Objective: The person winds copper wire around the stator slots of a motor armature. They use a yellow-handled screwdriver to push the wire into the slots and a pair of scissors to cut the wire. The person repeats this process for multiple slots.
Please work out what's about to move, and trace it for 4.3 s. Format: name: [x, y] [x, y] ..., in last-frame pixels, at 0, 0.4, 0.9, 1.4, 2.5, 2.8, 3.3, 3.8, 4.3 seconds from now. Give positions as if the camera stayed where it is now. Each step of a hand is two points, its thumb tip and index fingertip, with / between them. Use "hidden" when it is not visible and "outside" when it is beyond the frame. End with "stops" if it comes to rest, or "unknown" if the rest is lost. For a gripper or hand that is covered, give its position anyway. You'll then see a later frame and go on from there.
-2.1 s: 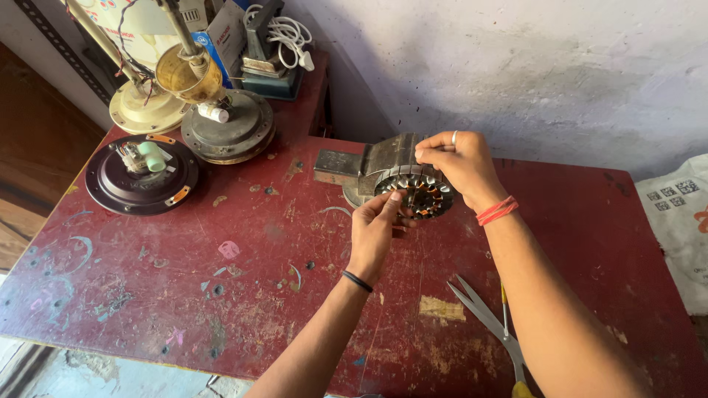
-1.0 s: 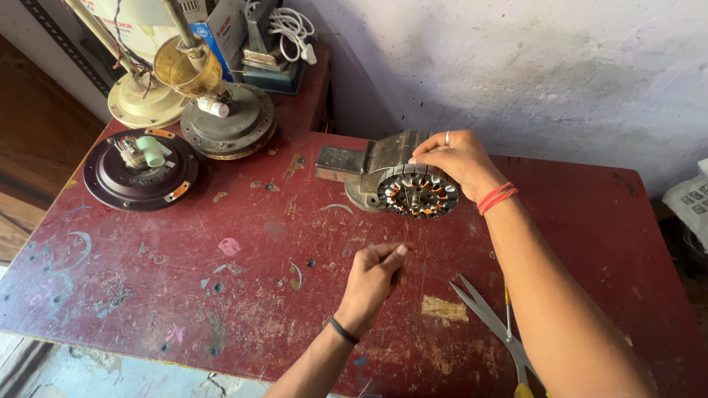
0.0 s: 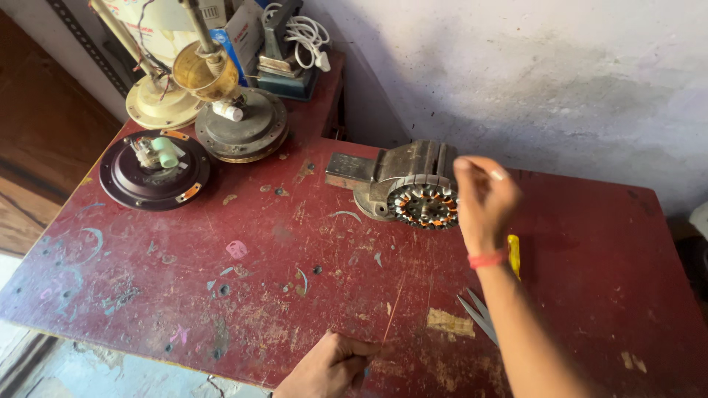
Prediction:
yellow-handled screwdriver: [515, 276] [515, 276] [515, 276] [515, 276] [515, 276] [515, 276] [515, 276] [515, 276] [511, 296]
thin copper wire: [394, 307] [421, 305] [408, 255] [400, 266] [413, 265] [418, 252] [420, 258] [400, 251] [399, 254]
left hand: [359, 367]/[384, 358] [393, 389]/[405, 388] [390, 260]/[397, 254] [400, 244]/[410, 238] [388, 305]/[400, 306] [383, 299]/[400, 294] [391, 289]/[407, 283] [378, 274]/[391, 276] [380, 275]/[386, 280]
right hand: [463, 165]/[461, 163] [432, 236]/[425, 229] [379, 330]/[376, 333] [373, 341]/[379, 349] [428, 223]/[428, 215] [412, 277]/[411, 269] [397, 319]/[395, 313] [482, 300]/[485, 291] [492, 306]/[511, 300]

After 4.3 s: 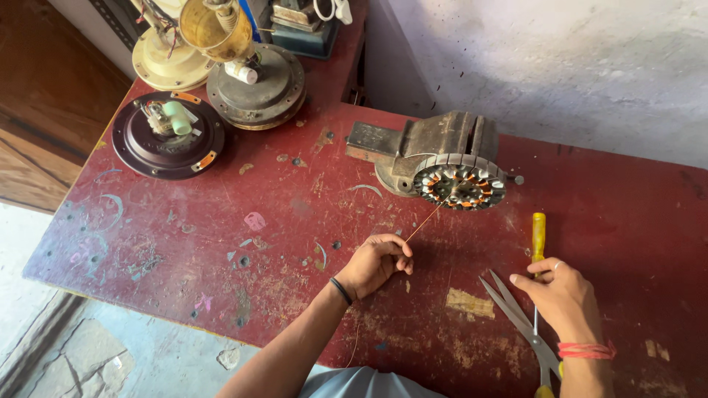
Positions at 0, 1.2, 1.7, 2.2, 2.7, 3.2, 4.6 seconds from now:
yellow-handled screwdriver: [538, 271] [542, 125] [491, 124] [515, 126] [596, 108] [522, 74] [545, 96]
right hand: [515, 279]/[534, 273] [497, 154]/[506, 144] [467, 154]/[475, 146] [478, 155]/[488, 150] [524, 137]/[537, 133] [489, 110]/[496, 106] [495, 129]/[507, 122]

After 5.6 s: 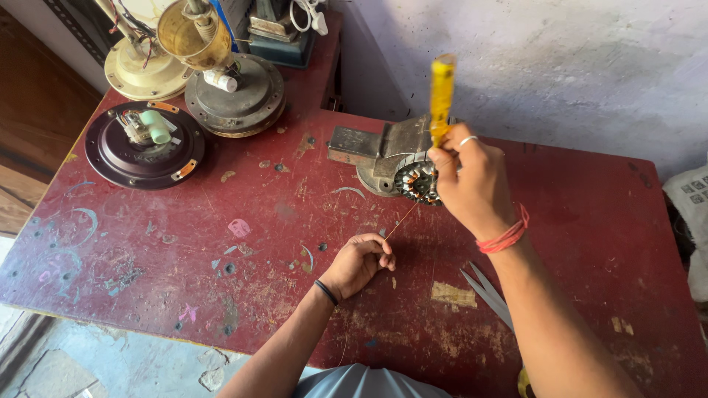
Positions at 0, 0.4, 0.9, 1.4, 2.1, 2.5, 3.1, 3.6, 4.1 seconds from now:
yellow-handled screwdriver: [440, 119] [466, 114] [596, 156] [529, 249] [538, 249] stops
thin copper wire: [399, 222] [398, 222] [404, 230] [406, 260] [441, 303] [422, 232] [427, 238] [432, 184] [431, 182]
left hand: [381, 246]/[387, 250] [380, 246]/[386, 250] [385, 255]/[396, 259] [379, 302]/[396, 310] [411, 381]/[440, 377] [382, 299]/[407, 278] [434, 219]/[432, 209] [427, 197]/[426, 208] [427, 202]/[430, 202]
right hand: [433, 148]/[439, 146] [448, 145]/[452, 140] [543, 168]/[554, 167] [520, 264]/[528, 261] [451, 232]/[440, 232] [421, 250]/[419, 249] [421, 269]/[419, 260] [451, 153]/[452, 145] [440, 149]/[437, 147]

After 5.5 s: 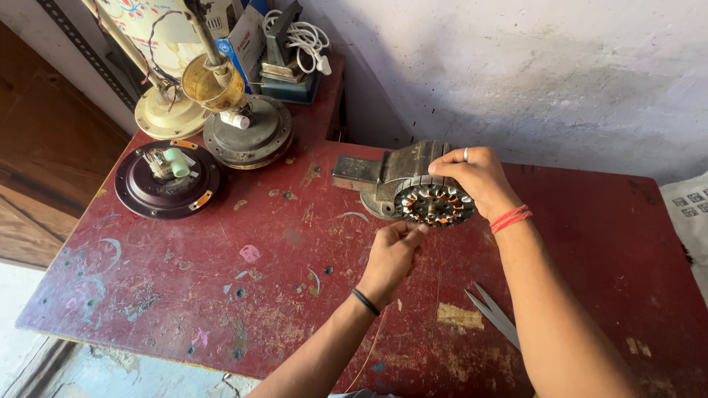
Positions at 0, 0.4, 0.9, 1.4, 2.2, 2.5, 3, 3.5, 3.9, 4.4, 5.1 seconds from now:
thin copper wire: [426, 216] [430, 249] [426, 284] [425, 281] [411, 250] [418, 286] [397, 265] [413, 269] [418, 289] [404, 287] [429, 240]
left hand: [423, 229]/[427, 237] [429, 278]/[431, 288] [403, 334]/[421, 328] [402, 344]/[419, 343] [399, 266]/[410, 260] [389, 348]/[402, 349] [388, 249]/[400, 246] [390, 310]/[409, 307] [384, 369]/[401, 370] [410, 243]/[425, 215] [425, 233]/[425, 226]
right hand: [436, 170]/[434, 170] [434, 169]/[433, 169] [492, 188]/[491, 192] [432, 227]/[430, 222] [377, 317]/[384, 332] [442, 221]/[430, 218] [382, 330]/[380, 329] [437, 252]/[427, 243] [427, 236]/[424, 228] [388, 345]/[386, 336] [448, 265]/[439, 269]

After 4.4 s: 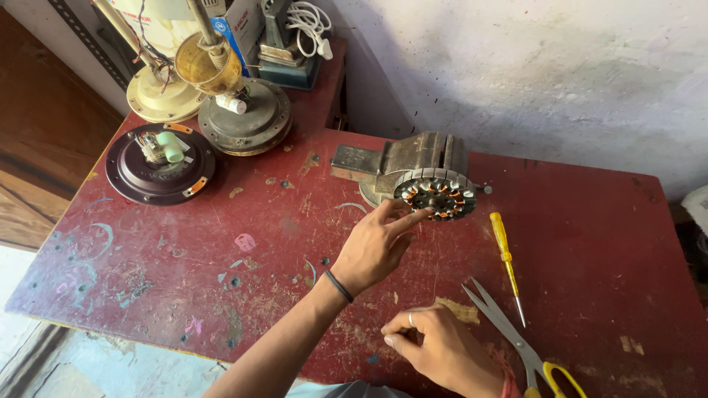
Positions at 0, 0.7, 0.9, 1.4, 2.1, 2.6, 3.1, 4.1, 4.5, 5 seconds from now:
thin copper wire: [406, 282] [432, 235] [436, 222] [427, 223] [438, 196] [428, 189] [427, 191] [425, 214] [425, 236] [421, 246]
left hand: [412, 237]/[428, 210] [428, 227]/[428, 220] [433, 241]/[438, 234] [414, 218]/[445, 198] [424, 195]/[423, 192] [425, 192]/[428, 195] [426, 197]/[436, 202] [423, 219]/[428, 231] [417, 257]/[424, 255] [401, 277]/[414, 268]
right hand: [388, 340]/[387, 330] [451, 261]/[441, 264] [443, 213]/[440, 226] [434, 236]/[432, 231] [451, 172]/[450, 165] [440, 160]/[440, 151] [430, 161]/[432, 152] [443, 164]/[433, 154] stops

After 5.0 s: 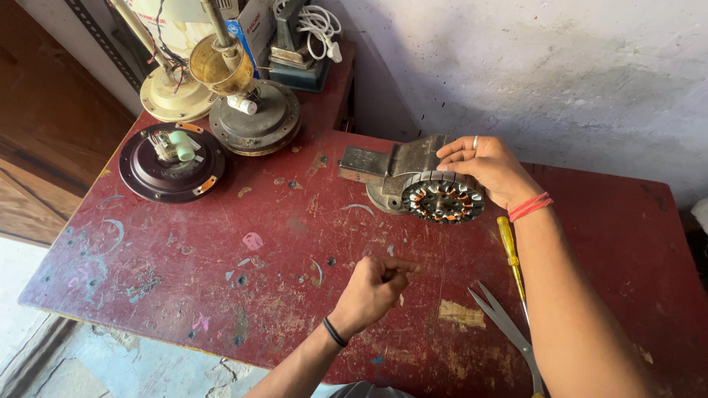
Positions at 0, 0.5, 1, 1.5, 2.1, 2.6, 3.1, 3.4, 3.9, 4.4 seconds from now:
thin copper wire: [425, 248] [409, 282] [424, 277] [418, 251] [431, 282] [409, 280] [439, 242] [435, 198] [435, 211] [425, 218]
left hand: [403, 278]/[417, 269] [384, 331]/[398, 329] [377, 326]/[404, 321] [422, 226]/[435, 225] [383, 340]/[404, 345] [416, 240]/[437, 231] [423, 221]/[425, 218] [421, 207]/[430, 211] [428, 221]/[435, 227] [422, 228]/[431, 230]
right hand: [447, 166]/[441, 157] [464, 219]/[462, 217] [439, 239]/[433, 237] [372, 340]/[367, 336] [431, 234]/[426, 229] [389, 331]/[387, 331] [459, 204]/[455, 201] [457, 165]/[459, 161] [453, 165]/[452, 164] [446, 167]/[447, 171]

